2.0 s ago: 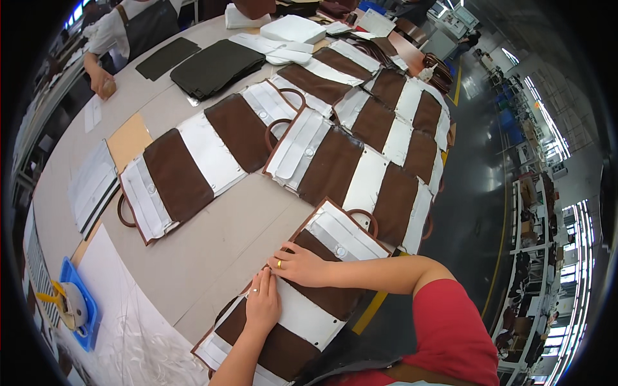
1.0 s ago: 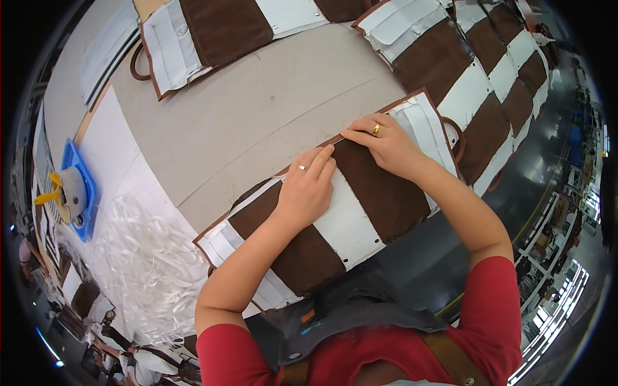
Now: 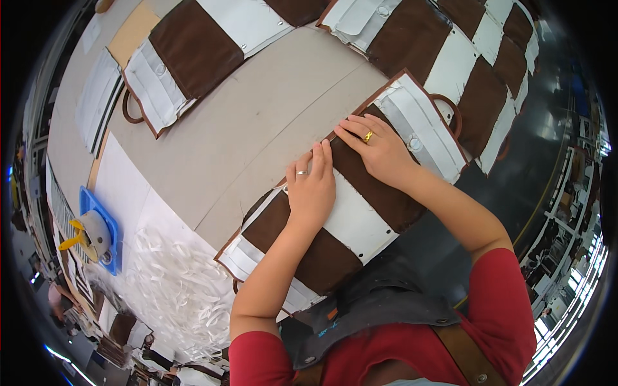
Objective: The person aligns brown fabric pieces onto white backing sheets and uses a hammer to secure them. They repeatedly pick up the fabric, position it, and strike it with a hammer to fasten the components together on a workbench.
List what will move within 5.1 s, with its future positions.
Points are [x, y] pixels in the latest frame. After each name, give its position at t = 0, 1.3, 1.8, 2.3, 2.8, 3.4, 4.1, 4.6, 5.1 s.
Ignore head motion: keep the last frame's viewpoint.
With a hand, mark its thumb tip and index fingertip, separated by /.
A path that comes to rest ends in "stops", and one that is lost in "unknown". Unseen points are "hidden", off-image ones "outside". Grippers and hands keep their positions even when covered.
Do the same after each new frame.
brown and white striped bag panel with handles: [350, 207] [340, 213] [337, 216] [333, 216] [334, 214] [336, 215] [335, 216] [337, 215] [340, 212]
left hand: [323, 166]/[325, 140] [265, 204]/[258, 195] [269, 198]/[275, 188] [256, 216]/[246, 201] [276, 223]/[268, 212] [294, 222]/[274, 208] [294, 221]/[275, 207] [293, 226]/[263, 212] [292, 219]/[263, 205]
right hand: [359, 144]/[341, 127] [292, 189]/[279, 182] [293, 182]/[285, 180] [290, 181]/[286, 178] [284, 177]/[283, 173] [275, 193]/[268, 194] [274, 195]/[268, 196] [295, 193]/[268, 199] [304, 197]/[279, 194]

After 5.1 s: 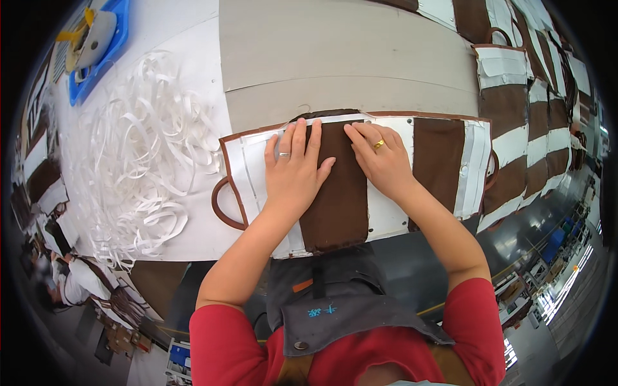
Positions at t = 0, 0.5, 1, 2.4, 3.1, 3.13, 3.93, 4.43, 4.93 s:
left hand: [328, 158]/[318, 123] [331, 160]/[329, 128] [331, 123]/[331, 107] [327, 124]/[351, 118] [319, 120]/[327, 115] [318, 122]/[329, 116] [310, 124]/[334, 114] [303, 122]/[309, 115] [294, 130]/[318, 120]
right hand: [359, 146]/[347, 125] [362, 143]/[353, 123] [376, 121]/[374, 110] [382, 132]/[373, 121] [363, 136]/[352, 121] [363, 136]/[353, 120] [357, 132]/[349, 113] [349, 141]/[334, 121] [350, 141]/[339, 118]

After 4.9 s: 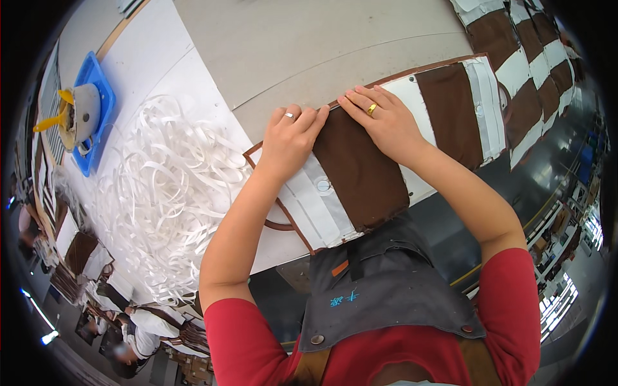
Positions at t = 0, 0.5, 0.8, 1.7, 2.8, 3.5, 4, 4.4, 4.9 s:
left hand: [308, 123]/[326, 107] [304, 121]/[308, 111] [303, 119]/[303, 113] [303, 133]/[311, 114] [297, 149]/[297, 129] [297, 150]/[302, 124] [330, 163]/[321, 139] [331, 158]/[319, 138] [306, 162]/[288, 144]
right hand: [363, 116]/[345, 99] [356, 123]/[331, 111] [349, 126]/[326, 113] [355, 119]/[339, 107] [338, 114]/[304, 120] [345, 122]/[316, 116] [342, 116]/[314, 112] [336, 118]/[313, 123] [306, 123]/[282, 128]

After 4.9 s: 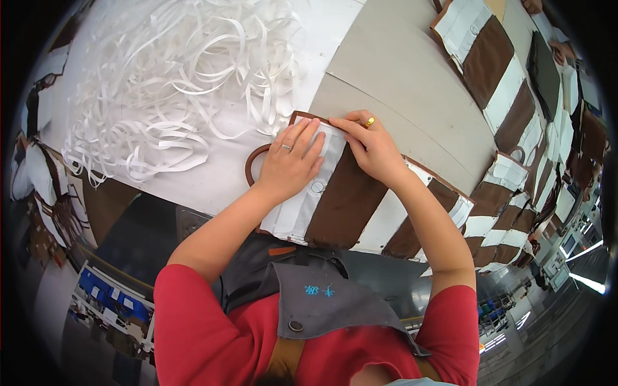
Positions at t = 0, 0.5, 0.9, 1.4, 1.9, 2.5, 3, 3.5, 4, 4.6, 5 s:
brown and white striped bag panel with handles: [394, 210] [391, 209] [391, 213] [391, 217] [392, 216] [396, 214] [398, 211] [393, 213] [392, 214] [384, 202] [393, 204]
left hand: [315, 157]/[322, 134] [315, 158]/[316, 138] [314, 155]/[314, 137] [315, 152]/[323, 135] [313, 148]/[324, 133] [324, 160]/[335, 141] [326, 155]/[340, 128] [349, 169]/[369, 151] [371, 172]/[387, 149] [360, 156]/[386, 145] [338, 194]/[358, 186]
right hand: [349, 135]/[333, 120] [351, 141]/[323, 119] [344, 144]/[320, 124] [358, 142]/[345, 119] [373, 159]/[371, 139] [361, 151]/[358, 129] [348, 163]/[351, 138] [388, 193]/[395, 177] [387, 174]/[394, 155] [404, 204]/[409, 191] [374, 252]/[375, 245]

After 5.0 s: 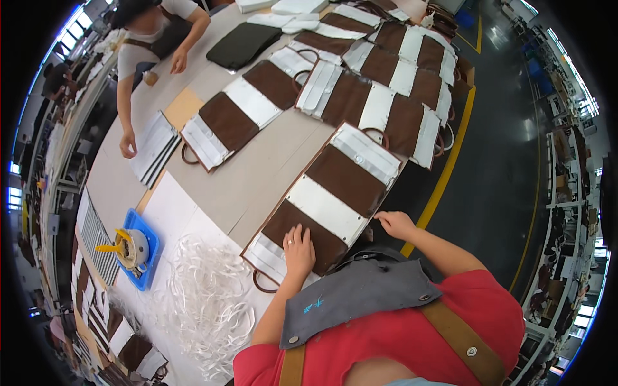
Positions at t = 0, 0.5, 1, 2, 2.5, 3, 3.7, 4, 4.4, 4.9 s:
left hand: [309, 243]/[306, 229] [344, 251]/[341, 247] [370, 321]/[365, 321] [325, 337]/[328, 336] unknown
right hand: [380, 220]/[376, 217] [417, 217]/[418, 220] [385, 208]/[386, 209] [279, 277]/[281, 272] [276, 290]/[287, 282] [273, 289]/[282, 281] [280, 276]/[296, 269] [290, 263]/[304, 262] [353, 239]/[359, 240] [426, 75]/[425, 85]

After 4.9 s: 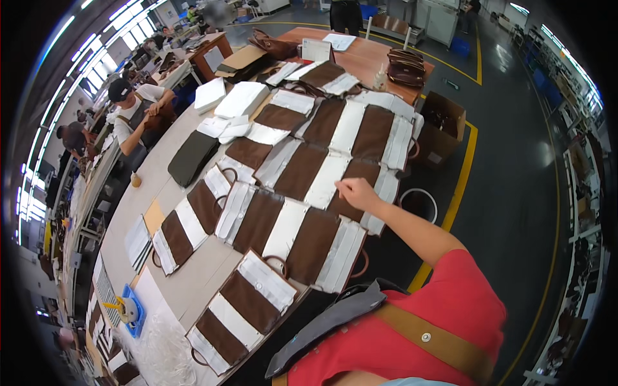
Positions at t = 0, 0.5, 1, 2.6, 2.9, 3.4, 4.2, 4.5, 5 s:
mallet hammer with black handle: hidden hidden [358, 73] [248, 277] [240, 285] [237, 284] [232, 300] [222, 309] [210, 297]
right hand: [336, 185]/[342, 194] [367, 94]/[366, 91] [365, 79]/[368, 81] [252, 285]/[252, 282] [251, 293]/[240, 281] [246, 301]/[232, 286] [243, 311]/[234, 298] [237, 317]/[224, 307] [223, 310]/[205, 299]

